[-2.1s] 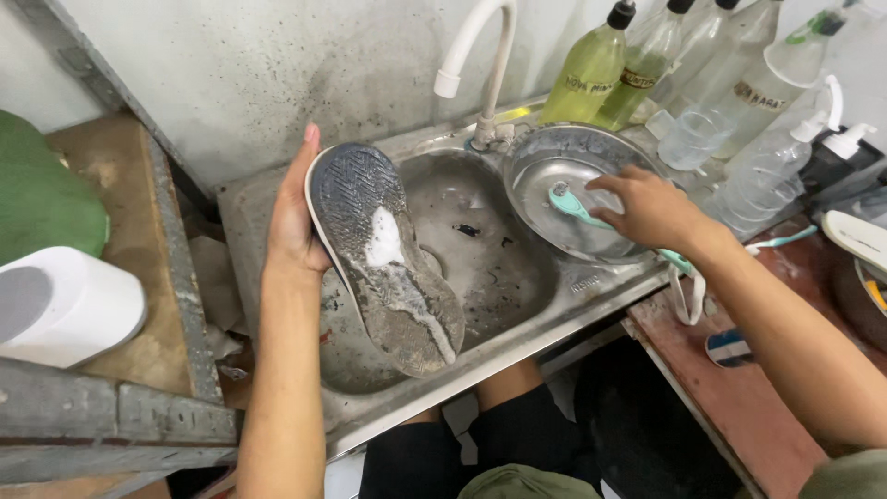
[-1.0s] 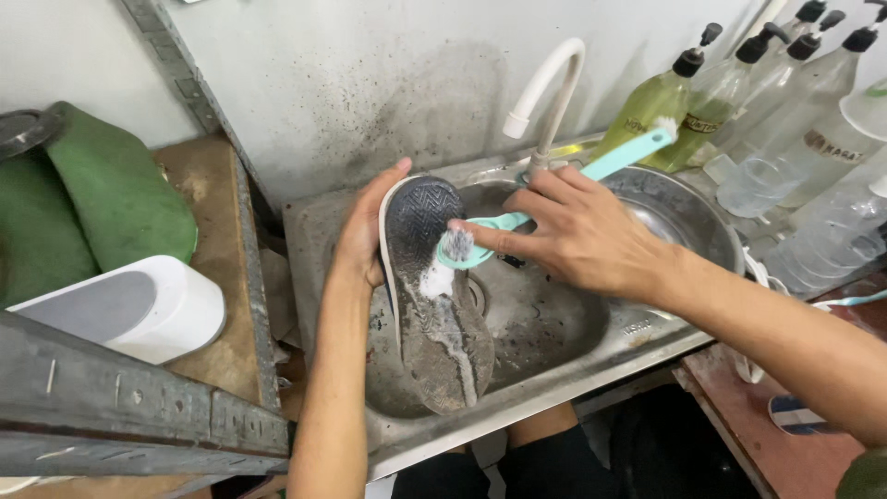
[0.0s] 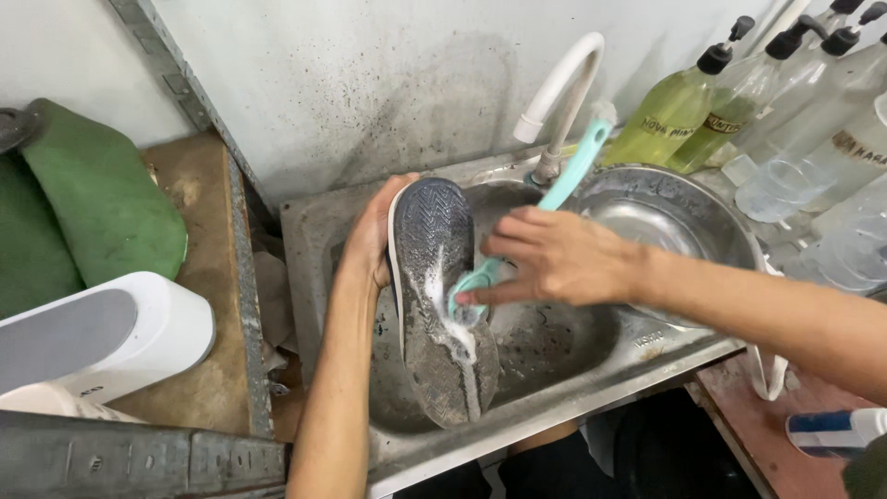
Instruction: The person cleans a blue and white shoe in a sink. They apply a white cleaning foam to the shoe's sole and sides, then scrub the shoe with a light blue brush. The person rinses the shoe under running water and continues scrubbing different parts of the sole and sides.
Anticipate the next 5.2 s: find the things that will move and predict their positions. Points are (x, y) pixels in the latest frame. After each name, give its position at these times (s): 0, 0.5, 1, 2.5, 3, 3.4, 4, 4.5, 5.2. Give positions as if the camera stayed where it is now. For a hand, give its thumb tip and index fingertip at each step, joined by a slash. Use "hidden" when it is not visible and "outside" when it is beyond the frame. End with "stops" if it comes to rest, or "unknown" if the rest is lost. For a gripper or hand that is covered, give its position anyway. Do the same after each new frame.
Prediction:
light blue scrub brush: (532, 219) (545, 206) (536, 198) (513, 197) (530, 137) (525, 229) (537, 291) (530, 292) (526, 158)
left hand: (422, 177)/(428, 199) (419, 174)/(426, 194) (422, 181)/(426, 200) (418, 183)/(419, 198) (417, 184)/(418, 198) (413, 185)/(416, 198) (407, 191)/(419, 203) (402, 187)/(417, 197) (420, 189)/(424, 203)
right hand: (500, 276)/(473, 285) (510, 285)/(484, 293) (498, 274)/(475, 280) (464, 260)/(445, 251) (467, 223)/(453, 215) (482, 296)/(464, 299) (504, 344)/(490, 348) (499, 345)/(476, 358) (464, 247)/(442, 229)

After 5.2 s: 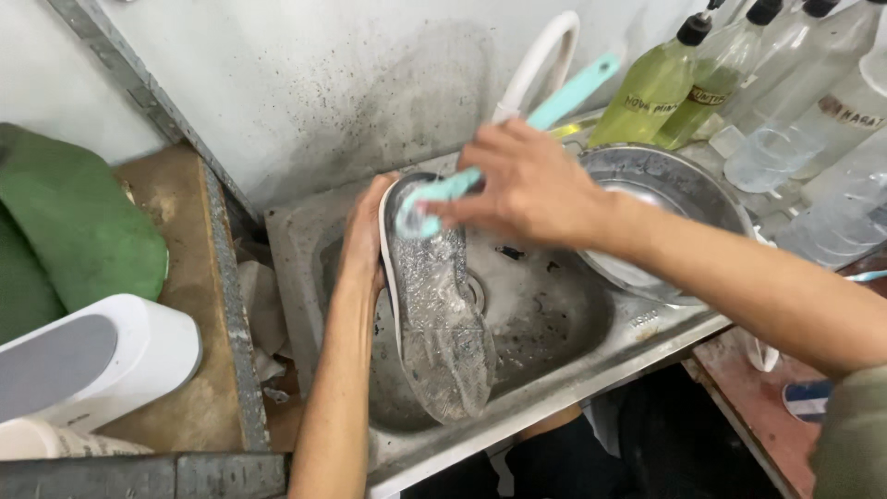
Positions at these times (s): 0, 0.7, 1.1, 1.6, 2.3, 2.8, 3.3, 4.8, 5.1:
light blue scrub brush: (504, 148) (482, 210) (507, 156) (527, 193) (513, 134) (493, 191) (523, 259) (533, 206) (521, 197)
right hand: (449, 243)/(425, 226) (444, 273)/(425, 278) (458, 236)/(431, 254) (493, 267)/(477, 271) (453, 220)/(444, 211) (455, 270)/(429, 271) (493, 305)/(478, 315) (481, 285)/(472, 277) (474, 261)/(459, 259)

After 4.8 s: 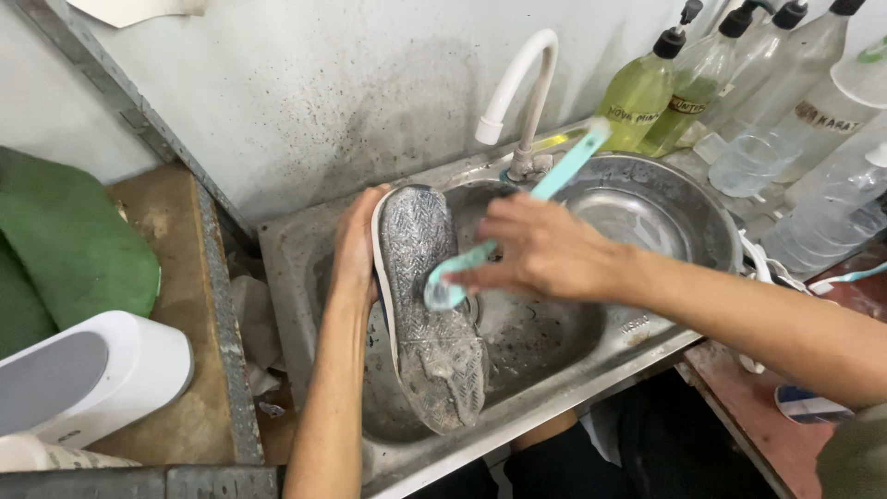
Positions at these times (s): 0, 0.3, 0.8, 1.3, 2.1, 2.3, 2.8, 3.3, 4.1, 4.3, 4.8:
light blue scrub brush: (518, 215) (506, 207) (485, 178) (477, 229) (542, 156) (526, 210) (498, 224) (497, 127) (470, 224) (478, 189) (516, 136)
right hand: (470, 294)/(461, 286) (462, 271)/(448, 268) (435, 246)/(416, 245) (447, 297)/(426, 301) (482, 241)/(475, 239) (484, 286)/(473, 285) (456, 278)/(445, 277) (444, 228)/(428, 227) (453, 286)/(426, 303) (443, 247)/(421, 257) (456, 229)/(446, 220)

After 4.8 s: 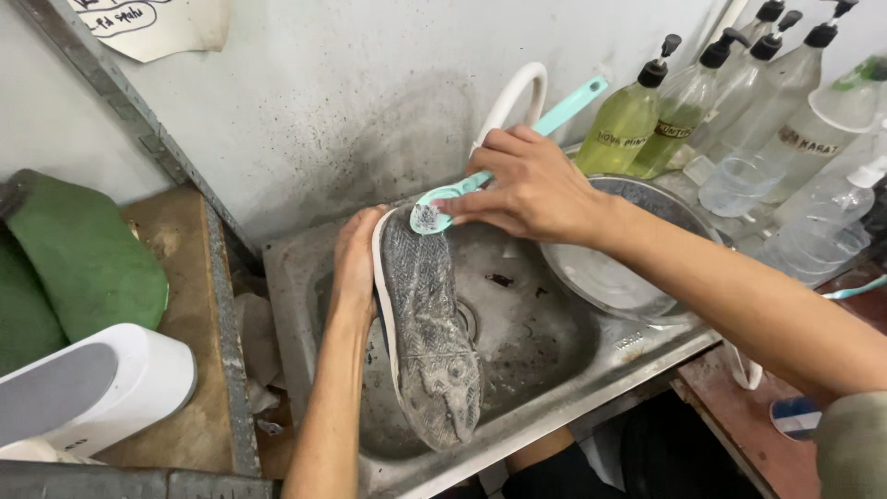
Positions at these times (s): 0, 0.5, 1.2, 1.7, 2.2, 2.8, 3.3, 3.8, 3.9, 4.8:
light blue scrub brush: (504, 158) (484, 208) (493, 153) (472, 212) (489, 162) (480, 169) (481, 214) (517, 223) (520, 205) (539, 219)
right hand: (450, 245)/(440, 236) (446, 276)/(437, 273) (437, 240)/(435, 229) (434, 286)/(433, 276) (437, 245)/(434, 234) (428, 258)/(423, 247) (437, 292)/(424, 287) (480, 308)/(467, 305) (475, 295)/(470, 289) (480, 296)/(479, 288)

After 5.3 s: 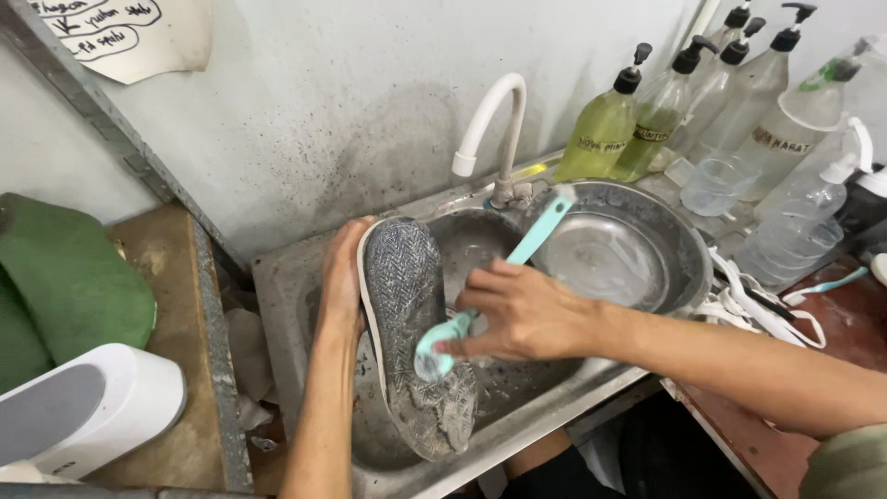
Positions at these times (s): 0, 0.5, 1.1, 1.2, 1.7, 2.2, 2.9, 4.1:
blue and white shoe: (417, 340) (417, 336) (417, 339) (413, 339) (414, 334) (417, 332) (412, 335) (398, 320)
light blue scrub brush: (496, 284) (516, 194) (479, 182) (469, 180) (461, 234) (482, 208) (562, 182) (660, 276)
right hand: (462, 345)/(451, 340) (462, 276)/(460, 271) (431, 269)/(424, 264) (421, 266)/(413, 259) (432, 310)/(420, 304) (435, 286)/(420, 288) (487, 241)/(486, 232) (495, 292)/(463, 275)

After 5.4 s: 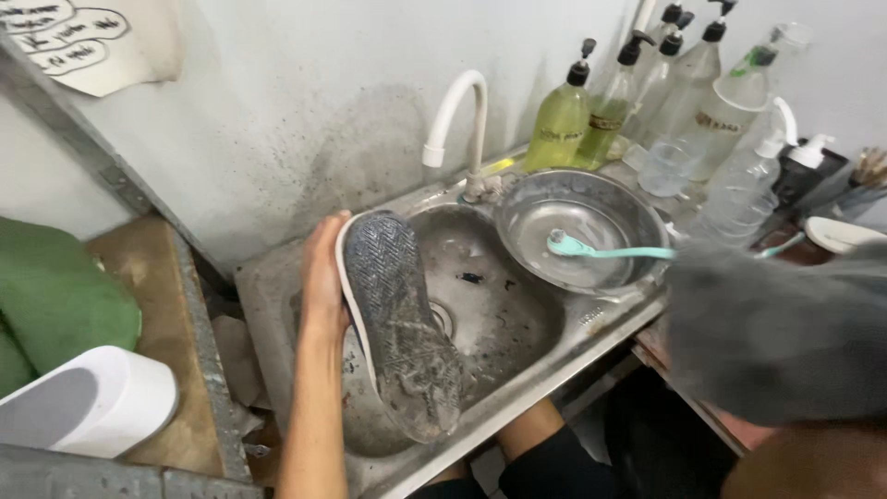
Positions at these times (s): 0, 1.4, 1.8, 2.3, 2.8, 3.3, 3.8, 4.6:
blue and white shoe: (396, 326) (401, 326) (391, 325) (377, 295) (369, 289) (371, 292) (373, 296) (397, 322)
white foam pump bottle with blue label: (753, 355) (753, 355) (753, 355) (744, 325) (471, 315) (498, 325) (494, 313) (724, 346)
dark gray cloth: (779, 333) hidden (762, 409) stops
left hand: (352, 218)/(356, 233) (355, 221)/(358, 235) (347, 221)/(360, 231) (297, 221)/(327, 217) (287, 231)/(304, 235) (284, 235)/(299, 240) (285, 238)/(306, 236) (329, 247)/(361, 245)
right hand: (491, 363)/(522, 321) (496, 312)/(490, 297) (559, 348)/(571, 322) (733, 313)/(749, 258) (485, 339)/(445, 309) (503, 347)/(469, 317) (496, 333)/(469, 289) (705, 279)/(751, 229)

